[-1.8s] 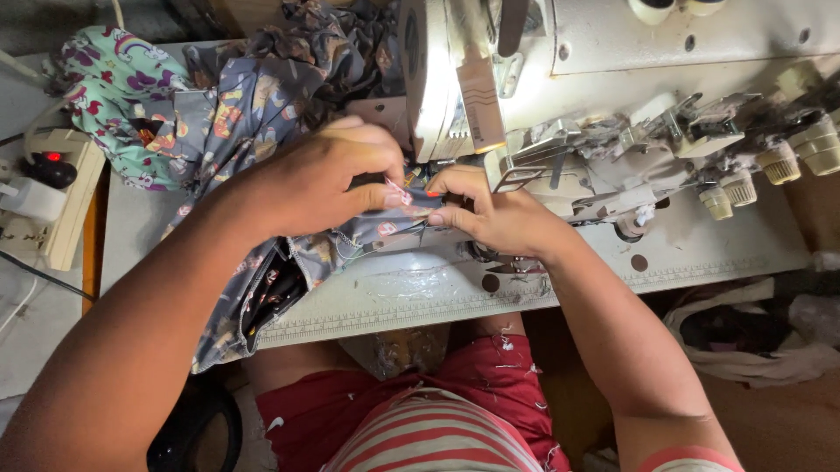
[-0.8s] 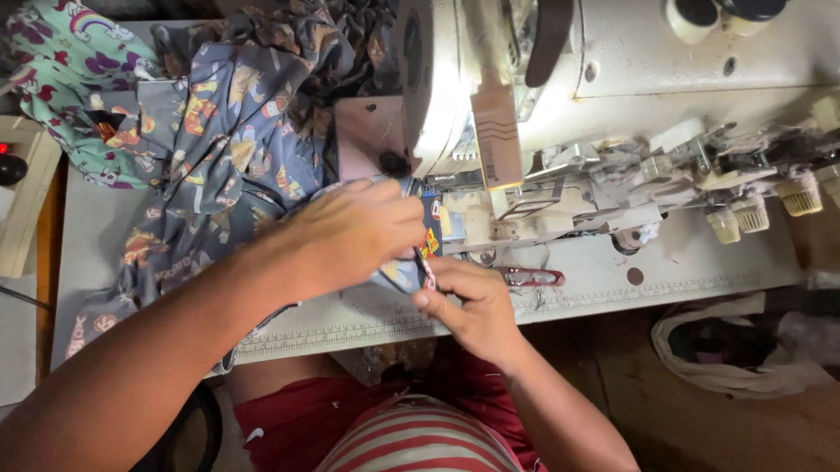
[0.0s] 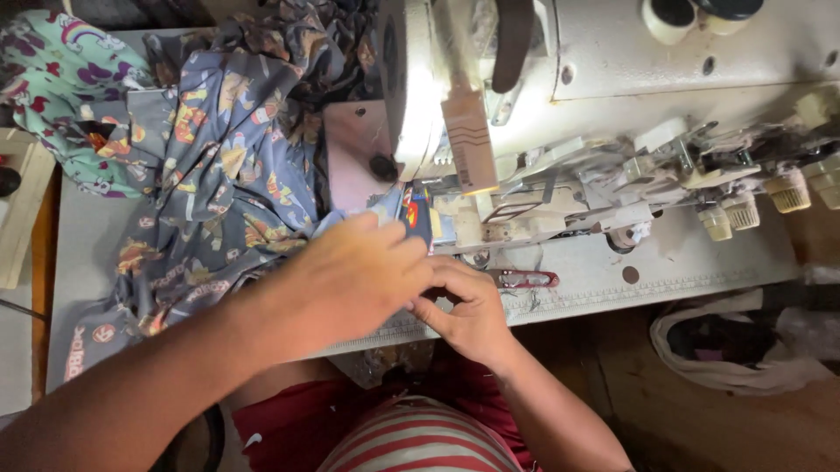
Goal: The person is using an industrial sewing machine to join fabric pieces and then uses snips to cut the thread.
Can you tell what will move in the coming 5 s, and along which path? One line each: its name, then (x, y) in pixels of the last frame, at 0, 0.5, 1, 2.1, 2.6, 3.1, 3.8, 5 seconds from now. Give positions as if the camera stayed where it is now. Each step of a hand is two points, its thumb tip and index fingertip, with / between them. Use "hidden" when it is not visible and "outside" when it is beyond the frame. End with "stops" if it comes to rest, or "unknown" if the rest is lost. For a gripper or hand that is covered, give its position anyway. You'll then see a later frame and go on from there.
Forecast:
grey cartoon-print shirt: (223, 210) (224, 211) (228, 214) (203, 222) (204, 241) (193, 234) (188, 238) (191, 243)
red thread snips: (520, 279) (520, 279) (520, 279) (520, 279) (520, 279) (520, 279) (505, 288) (410, 263)
left hand: (402, 270)/(403, 278) (394, 243)/(395, 249) (402, 260)/(394, 270) (364, 164)/(382, 153) (405, 180)/(393, 193) (413, 159)/(385, 179) (319, 196)/(310, 204) (312, 289)/(320, 305)
right hand: (404, 299)/(412, 289) (409, 297)/(420, 283) (415, 291)/(422, 274) (580, 287)/(582, 269) unknown

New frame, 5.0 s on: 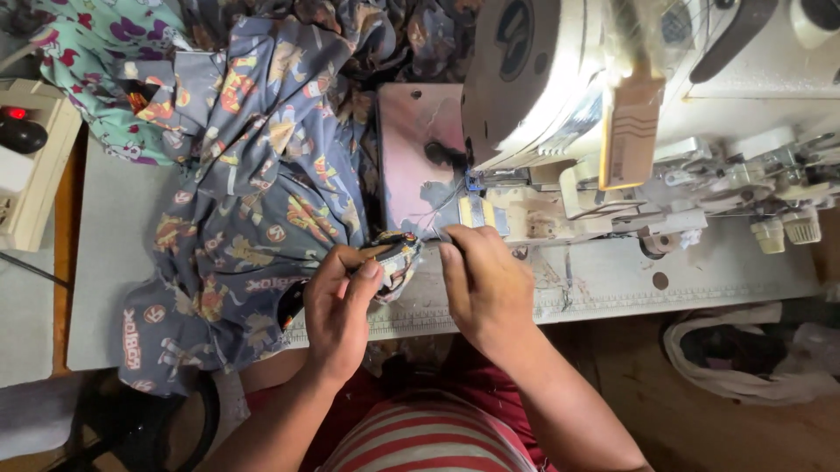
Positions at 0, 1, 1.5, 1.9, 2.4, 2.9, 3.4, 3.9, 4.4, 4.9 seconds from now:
grey cartoon-print shirt: (249, 210) (260, 239) (261, 235) (258, 235) (255, 238) (253, 235) (269, 237) (280, 235) (276, 237) (264, 239)
red thread snips: (459, 246) (469, 313) (449, 295) (444, 293) (470, 319) (491, 301) (493, 326) (514, 312) (488, 292) (571, 276)
left hand: (368, 266)/(373, 283) (437, 306)/(441, 311) (398, 286)/(403, 291) (404, 304)/(406, 303) (413, 321)/(419, 330) (425, 308)/(428, 295) (438, 290)/(434, 301) (472, 297)/(459, 260) (451, 274)/(452, 271) (253, 295)/(244, 299)
right hand: (445, 248)/(441, 230) (429, 303)/(437, 302) (431, 303)/(448, 277) (424, 294)/(441, 272) (418, 299)/(443, 277) (456, 301)/(441, 300) (458, 309)/(448, 299) (488, 293)/(474, 290) (472, 292)/(494, 276) (560, 290)/(564, 283)

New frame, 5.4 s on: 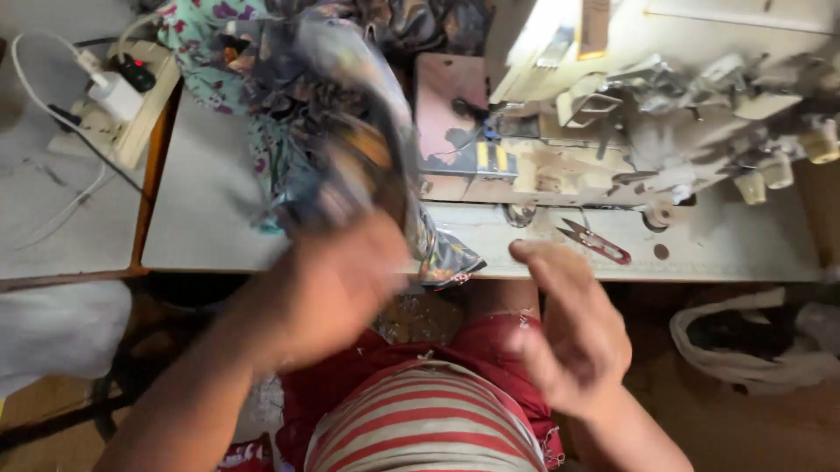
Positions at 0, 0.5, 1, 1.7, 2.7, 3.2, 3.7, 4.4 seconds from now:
grey cartoon-print shirt: (361, 170) (386, 364) (391, 232) (344, 170) (340, 168) (334, 178) (338, 178) (349, 196)
left hand: (397, 277)/(399, 276) outside/(380, 422) (314, 82)/(340, 82) (416, 221)/(367, 226) (419, 207)/(410, 213) (407, 214)/(402, 227) (424, 243)/(427, 231) (423, 286)/(429, 266)
right hand: (515, 338)/(535, 266) (509, 456)/(481, 438) (511, 298)/(508, 300) (477, 246)/(470, 248) (465, 265)/(455, 239) (473, 280)/(455, 256) (489, 271)/(476, 267) (460, 297)/(466, 265)

